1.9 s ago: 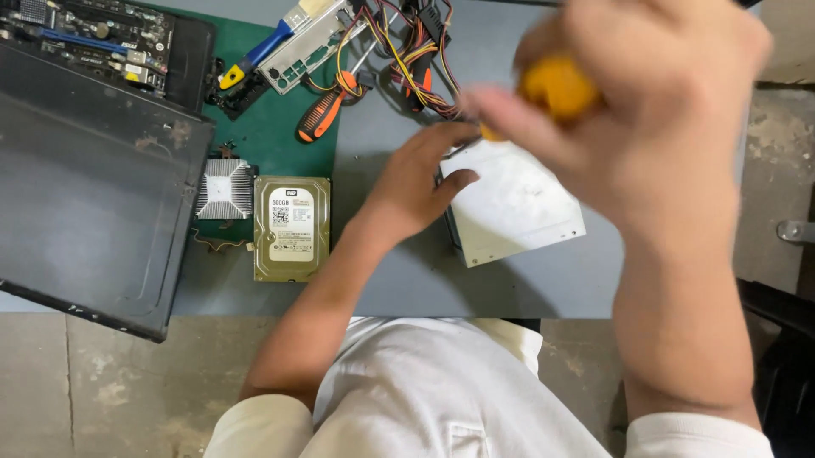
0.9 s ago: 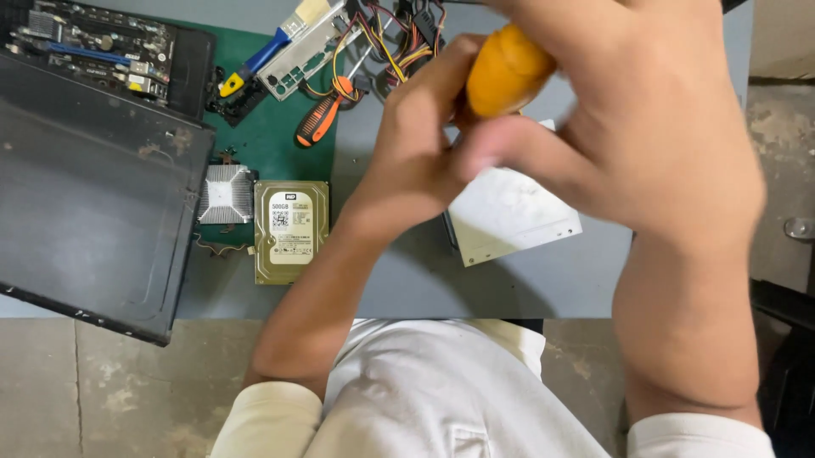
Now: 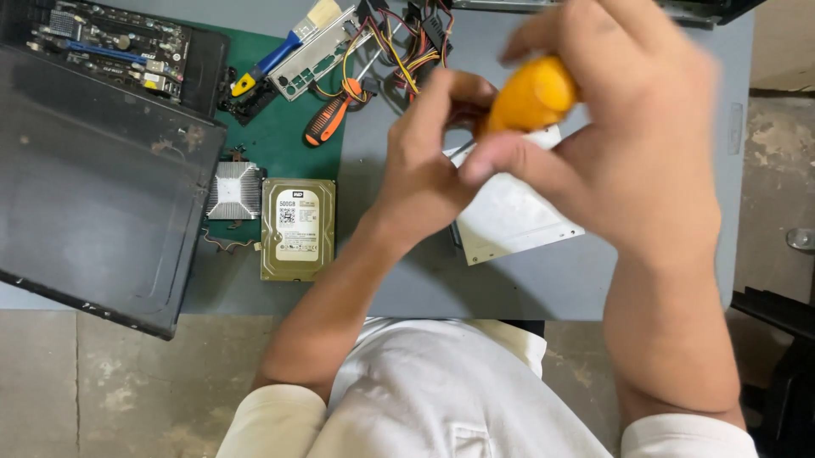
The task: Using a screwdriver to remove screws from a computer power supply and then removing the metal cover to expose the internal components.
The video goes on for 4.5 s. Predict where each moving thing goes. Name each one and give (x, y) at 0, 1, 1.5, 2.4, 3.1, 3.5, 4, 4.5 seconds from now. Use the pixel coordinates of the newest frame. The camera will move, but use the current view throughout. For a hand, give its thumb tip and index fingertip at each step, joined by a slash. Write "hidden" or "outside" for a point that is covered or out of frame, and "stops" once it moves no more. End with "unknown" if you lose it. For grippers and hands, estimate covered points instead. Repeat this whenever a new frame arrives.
yellow-handled screwdriver: (522, 102) (745, 182) (584, 255) (572, 254) (573, 256) (573, 255) (573, 256) (595, 215)
power supply unit with cables: (512, 207) (512, 207) (502, 189) (489, 214) (478, 223) (486, 224) (481, 226) (474, 201)
metal power supply cover with label: (514, 207) (514, 207) (503, 188) (491, 214) (479, 222) (488, 223) (482, 226) (477, 200)
left hand: (510, 138)/(486, 99) (389, 179)/(393, 165) (438, 173)/(445, 156) (431, 194)/(426, 169) (406, 190)/(415, 198) (403, 186)/(415, 197) (389, 182)/(388, 183) (394, 216)/(399, 195)
right hand: (461, 165)/(520, 65) (811, 155)/(746, 172) (546, 236)/(556, 214) (530, 254)/(543, 226) (537, 258)/(547, 232) (536, 256)/(546, 231) (538, 259)/(547, 234) (564, 199)/(578, 197)

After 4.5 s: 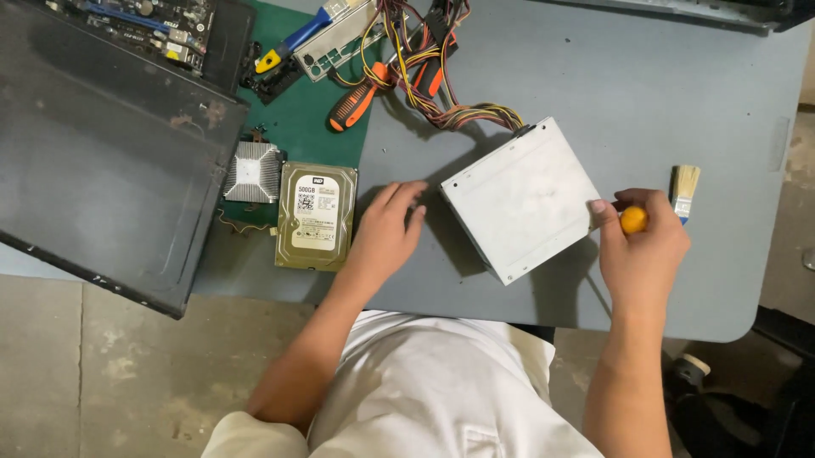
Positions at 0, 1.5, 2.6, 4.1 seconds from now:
yellow-handled screwdriver: (632, 221) (607, 290) (606, 275) (763, 339)
power supply unit with cables: (520, 201) (557, 198) (556, 197) (557, 192)
metal power supply cover with label: (523, 200) (562, 199) (558, 198) (560, 192)
left hand: (418, 208)/(425, 187) (484, 239)/(481, 214) (474, 240)/(477, 201) (550, 275)/(571, 263)
right hand: (600, 203)/(615, 202) (606, 248)/(614, 201) (582, 244)/(588, 263) outside

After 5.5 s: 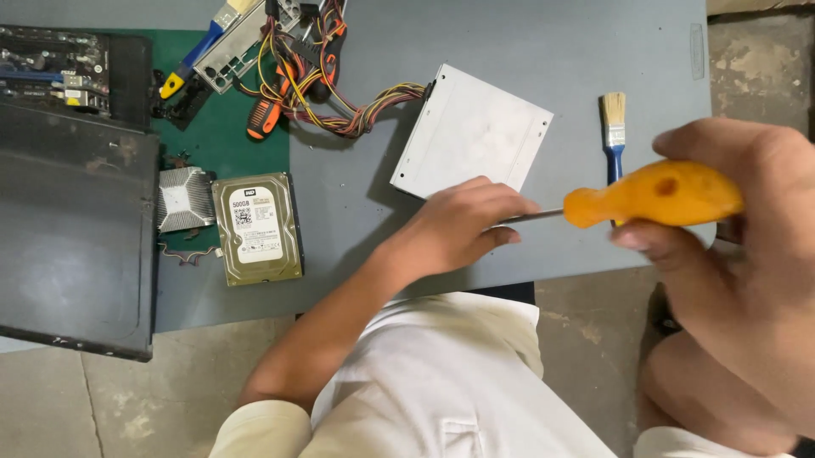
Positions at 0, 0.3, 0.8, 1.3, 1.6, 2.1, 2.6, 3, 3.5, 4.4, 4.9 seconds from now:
yellow-handled screwdriver: (618, 204) (615, 224) (618, 221) (599, 238) (612, 229) (598, 240) (722, 209) (679, 203) (582, 208) (560, 192) (560, 192)
power supply unit with cables: (471, 142) (473, 142) (474, 145) (475, 145) (474, 141) (478, 143) (478, 146) (478, 146) (478, 146) (440, 204) (439, 199)
metal power supply cover with label: (474, 142) (476, 142) (477, 145) (476, 145) (475, 141) (479, 143) (479, 145) (479, 145) (479, 145) (442, 203) (440, 199)
left hand: (519, 233)/(534, 215) (538, 227)/(542, 222) (564, 227)/(580, 214) (568, 255)/(558, 229) (504, 236)/(525, 218) (516, 237)/(502, 219) (505, 222)/(498, 226) (415, 197)/(414, 196) (360, 176)/(365, 163) (418, 200)/(371, 172) (407, 176)/(369, 169)
right hand: (631, 230)/(670, 154) (625, 271)/(696, 114) (565, 292)/(689, 108) (646, 245)/(606, 242) (623, 314)/(619, 197) (633, 248)/(633, 246) (812, 214)/(806, 238) (726, 228)/(763, 228) (589, 249)/(608, 238) (475, 179)/(494, 145) (468, 188)/(492, 144)

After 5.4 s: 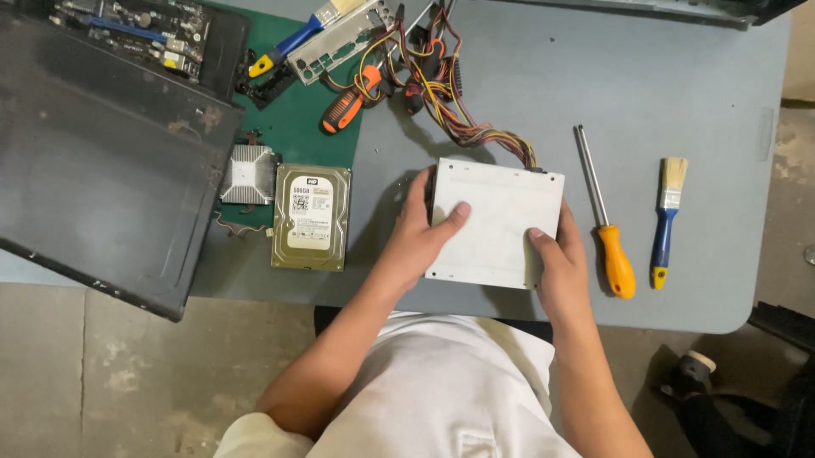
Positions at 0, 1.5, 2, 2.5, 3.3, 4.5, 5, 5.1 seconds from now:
power supply unit with cables: (494, 225) (494, 258) (482, 254) (487, 269) (491, 268) (505, 233) (501, 252) (505, 252)
metal power supply cover with label: (495, 225) (496, 260) (519, 270) (528, 269) (529, 279) (528, 279) (540, 283) (542, 286)
left hand: (474, 194)/(426, 171) (474, 181)/(486, 179) (500, 184)/(513, 187) (487, 224)/(475, 174) (485, 226)/(492, 193) (474, 211)/(512, 197) stops
right hand: (528, 227)/(551, 189) (539, 200)/(544, 196) (560, 220)/(570, 222) (552, 187)/(552, 211) (557, 207)/(567, 234) (570, 223)/(582, 257) (569, 215)/(584, 251) (571, 216)/(585, 253)

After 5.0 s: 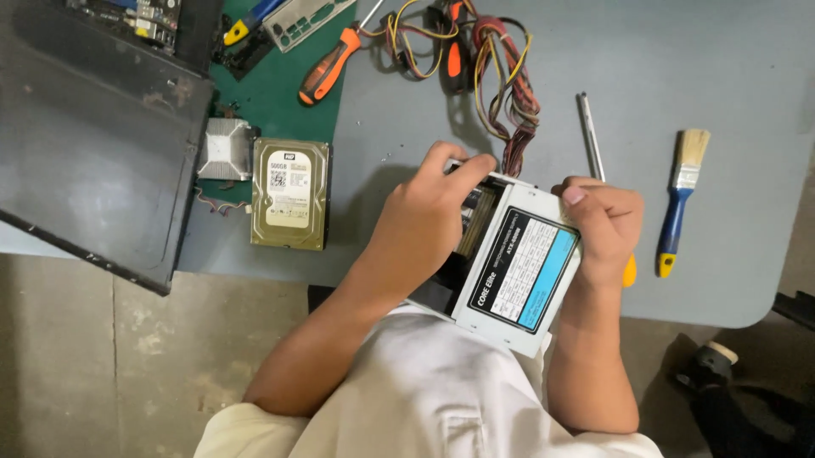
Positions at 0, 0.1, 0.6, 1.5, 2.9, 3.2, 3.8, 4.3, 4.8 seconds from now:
power supply unit with cables: (469, 235) (473, 235) (469, 224) (473, 232) (455, 216) (442, 222) (410, 202) stops
metal power supply cover with label: (522, 268) (523, 271) (534, 265) (557, 275) (498, 289) (503, 278) (502, 234) (513, 221) (532, 208)
left hand: (444, 184)/(489, 173) (446, 185)/(489, 173) (430, 175)/(480, 164) (428, 195)/(483, 154) (441, 163)/(415, 167) (410, 192)/(396, 168) (462, 245)/(457, 235) (460, 244)/(454, 233) (455, 252)/(464, 229)
right hand: (561, 194)/(576, 234) (563, 194)/(577, 236) (582, 202)/(592, 238) (607, 194)/(639, 234) (502, 192)/(538, 243) (463, 178)/(509, 215) (401, 160)/(444, 188) (408, 151)/(437, 110) (638, 238)/(599, 176)

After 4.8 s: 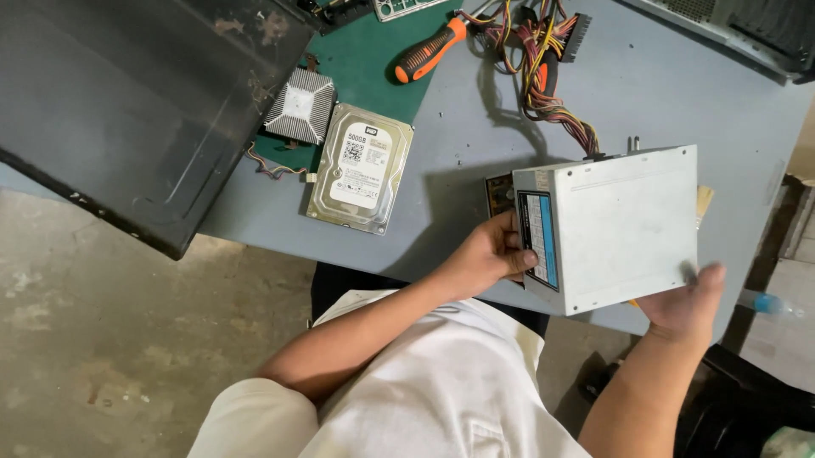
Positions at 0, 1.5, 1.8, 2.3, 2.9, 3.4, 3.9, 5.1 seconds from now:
metal power supply cover with label: (609, 229) (617, 237) (615, 236) (617, 235) (617, 231) (624, 238) (619, 240) (613, 238)
left hand: (535, 257)/(534, 237) (540, 267)/(530, 249) (540, 267)/(535, 246) (539, 267)/(532, 247) (542, 267)/(541, 240) (547, 268)/(546, 249) (532, 243)/(542, 227) (528, 240)/(536, 229)
right hand: (711, 270)/(654, 212) (682, 268)/(662, 206) (681, 267)/(661, 204) (681, 265)/(661, 198) (691, 253)/(665, 203) (686, 261)/(662, 219) (679, 267)/(660, 214) (674, 268)/(657, 213)

